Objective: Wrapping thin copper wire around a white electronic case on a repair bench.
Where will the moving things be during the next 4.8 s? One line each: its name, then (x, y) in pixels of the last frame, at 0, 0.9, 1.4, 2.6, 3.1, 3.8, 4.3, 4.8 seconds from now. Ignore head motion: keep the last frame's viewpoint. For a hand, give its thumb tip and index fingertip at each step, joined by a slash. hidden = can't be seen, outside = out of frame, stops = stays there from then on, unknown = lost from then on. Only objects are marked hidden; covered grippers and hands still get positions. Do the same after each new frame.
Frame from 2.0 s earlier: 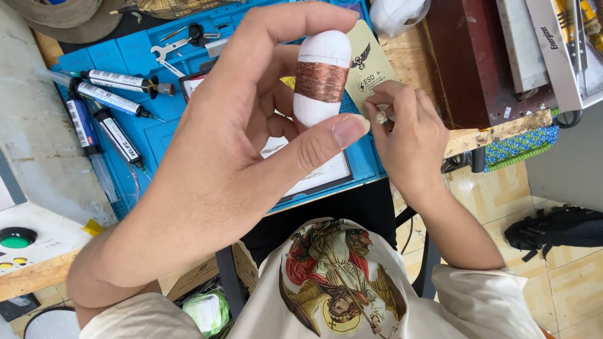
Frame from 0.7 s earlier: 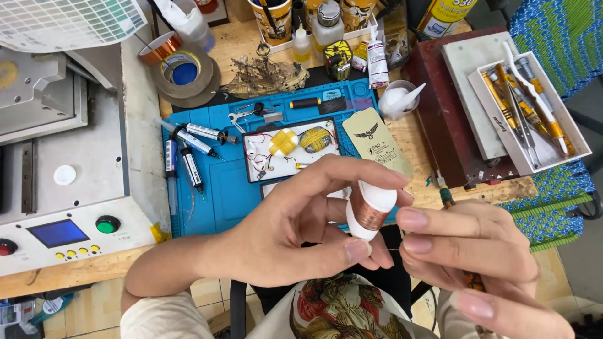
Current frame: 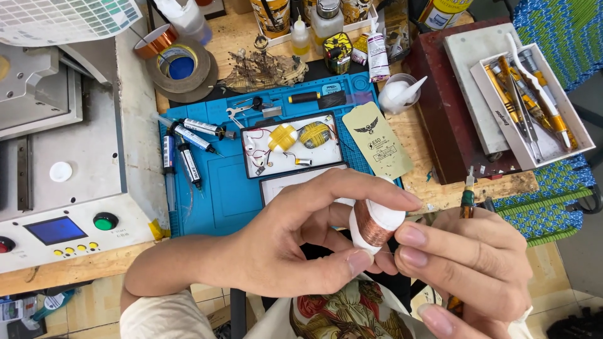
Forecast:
craft knife with orange and green handle: (466, 213) (468, 216) (467, 216) (468, 216) (472, 216) (478, 217) stops
left hand: (367, 256)/(404, 199) (369, 255)/(405, 204) (367, 254)/(398, 207) (364, 254)/(396, 204) (367, 255)/(399, 203) (364, 244)/(397, 202) (368, 244)/(399, 202) (370, 245)/(397, 203)
right hand: (430, 306)/(406, 254) (417, 302)/(401, 255) (414, 302)/(399, 256) (410, 299)/(397, 255) (411, 298)/(399, 253) (407, 294)/(397, 252) stops

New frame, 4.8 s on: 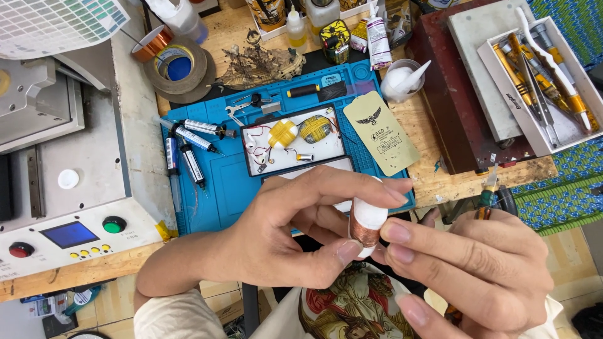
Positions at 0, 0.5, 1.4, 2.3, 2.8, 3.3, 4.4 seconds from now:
white case wrapped in copper wire: (367, 224) (367, 225) (367, 221) (371, 225) (370, 224) (382, 226) (373, 221)
left hand: (361, 243)/(389, 198) (360, 247)/(386, 197) (357, 242)/(386, 194) (360, 246)/(391, 199) (361, 243)/(389, 196) (370, 247)/(405, 192) (368, 245)/(396, 193)
right hand: (404, 289)/(394, 248) (404, 292)/(392, 249) (402, 291)/(391, 249) (402, 289)/(395, 252) (403, 289)/(396, 251) (419, 298)/(409, 252) (396, 287)/(393, 254)

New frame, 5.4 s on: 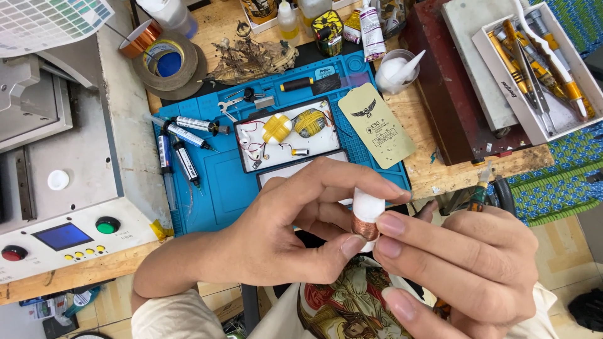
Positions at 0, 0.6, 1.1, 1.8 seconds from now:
white case wrapped in copper wire: (367, 218) (364, 203) (359, 177) (317, 112)
craft knife with orange and green handle: (475, 205) (451, 290) (485, 247) outside
left hand: (361, 239)/(389, 189) (357, 225)/(377, 170) (352, 199)/(367, 143) (313, 117)/(322, 90)
right hand: (394, 279)/(389, 248) (381, 232)/(404, 291) (389, 208)/(462, 256) (546, 199)/outside

